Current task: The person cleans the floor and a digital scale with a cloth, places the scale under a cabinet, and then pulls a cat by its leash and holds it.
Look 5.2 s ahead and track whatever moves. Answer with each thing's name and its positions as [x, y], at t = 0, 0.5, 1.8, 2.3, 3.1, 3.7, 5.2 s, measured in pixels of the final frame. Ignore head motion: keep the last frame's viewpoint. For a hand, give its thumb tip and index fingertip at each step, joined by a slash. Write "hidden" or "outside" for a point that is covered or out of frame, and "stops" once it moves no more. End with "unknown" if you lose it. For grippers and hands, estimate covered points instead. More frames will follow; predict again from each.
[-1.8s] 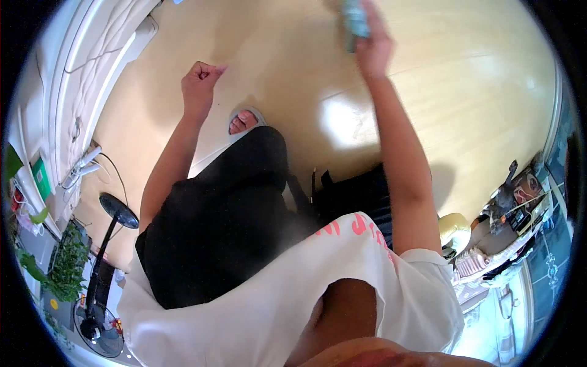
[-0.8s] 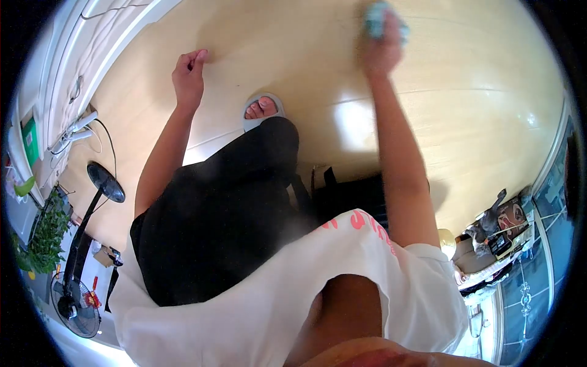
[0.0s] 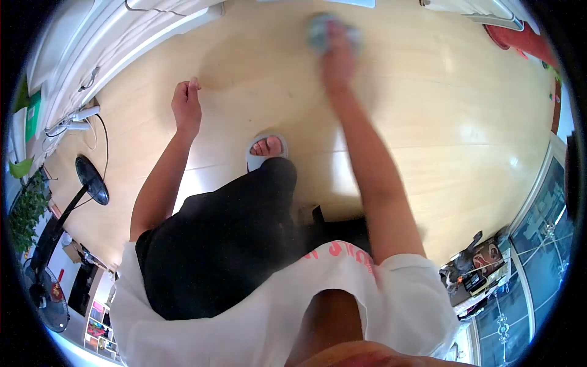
light green cloth: [331, 33] [398, 36] [411, 22] [268, 68] [275, 58] [374, 77] [435, 169]
left hand: [195, 80]/[198, 88] [237, 36]/[239, 34] outside outside [230, 34]/[222, 42] [237, 45]/[238, 43] [218, 85]/[214, 85]
right hand: [330, 47]/[328, 29] [403, 43]/[408, 25] [405, 27]/[410, 14] [284, 80]/[267, 58] [285, 72]/[275, 49] [365, 89]/[372, 72] [436, 168]/[444, 164]

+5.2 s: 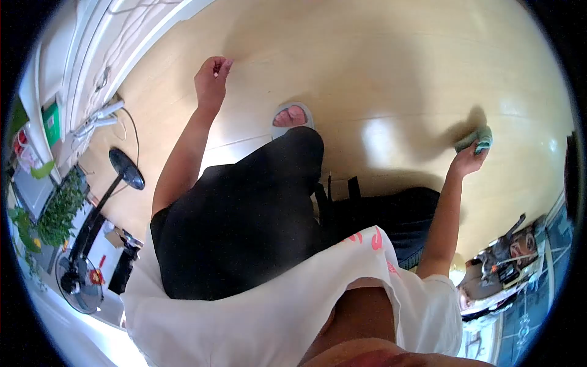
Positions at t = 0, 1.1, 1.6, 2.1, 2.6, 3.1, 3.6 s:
light green cloth: [475, 140] [481, 154] [481, 155] [478, 154] [480, 158] [460, 174] [408, 184]
left hand: [230, 60]/[226, 61] [423, 85]/[416, 79] [410, 76]/[409, 71] [418, 75]/[413, 73] [391, 147]/[387, 146] [386, 155]/[386, 153] [386, 154]/[385, 150]
right hand: [476, 139]/[484, 135] [475, 153]/[490, 154] [472, 148]/[488, 153] [469, 146]/[485, 150] [473, 153]/[489, 158] [464, 176]/[478, 184] [395, 189]/[407, 189]

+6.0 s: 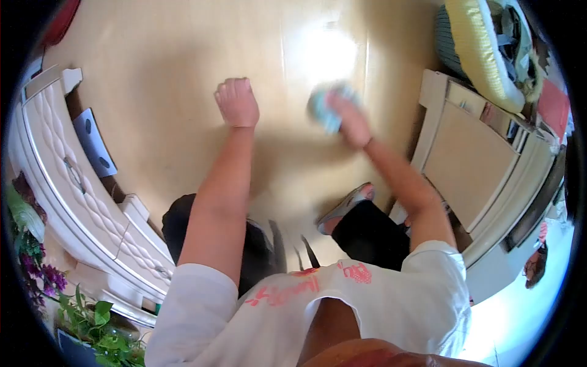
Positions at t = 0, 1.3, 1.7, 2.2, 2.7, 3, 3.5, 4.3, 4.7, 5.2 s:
light green cloth: [330, 106] [284, 60] [283, 97] [189, 141] [195, 107] [183, 187] [183, 190] [187, 202] [192, 202] [201, 188]
left hand: [247, 82]/[245, 82] [246, 83]/[242, 85] [227, 113]/[226, 116] [187, 215]/[193, 217] [180, 218]/[182, 217] [190, 240]/[192, 240] [191, 241]/[194, 240] [156, 223]/[147, 215] [162, 222]/[154, 218] [172, 224]/[170, 222]
right hand: [339, 107]/[333, 92] [292, 74]/[281, 59] [295, 101]/[267, 91] [192, 144]/[168, 145] [189, 133]/[178, 121] [186, 195]/[167, 199] [182, 198]/[167, 203] [176, 210]/[175, 202] [183, 208]/[179, 206] [188, 204]/[185, 196]

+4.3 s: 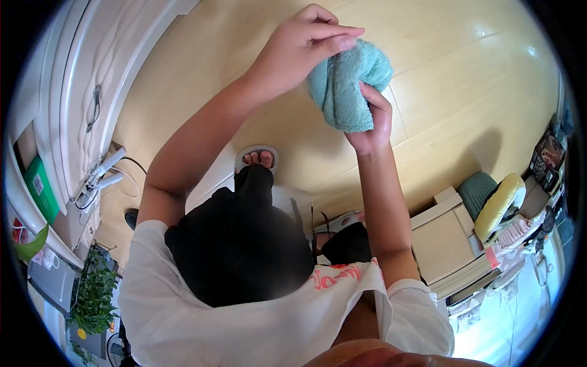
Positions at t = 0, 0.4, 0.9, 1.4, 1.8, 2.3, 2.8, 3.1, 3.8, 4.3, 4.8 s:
gray cat: hidden hidden hidden hidden hidden [544, 217] [544, 217] [544, 217] [544, 217] [535, 234] [545, 251]
left hand: [354, 52]/[366, 32] [351, 61]/[363, 47] [327, 73]/[325, 68] [277, 114]/[267, 103] [227, 361]/[179, 331] unknown
right hand: [363, 79]/[344, 64] [362, 87]/[341, 74] [360, 90]/[349, 75] [403, 159]/[419, 129] [384, 348]/[383, 334] [427, 353]/[417, 344] [491, 312]/[487, 308] [521, 256]/[519, 251] [543, 242]/[542, 238] [539, 237]/[539, 228] [543, 258]/[542, 252]

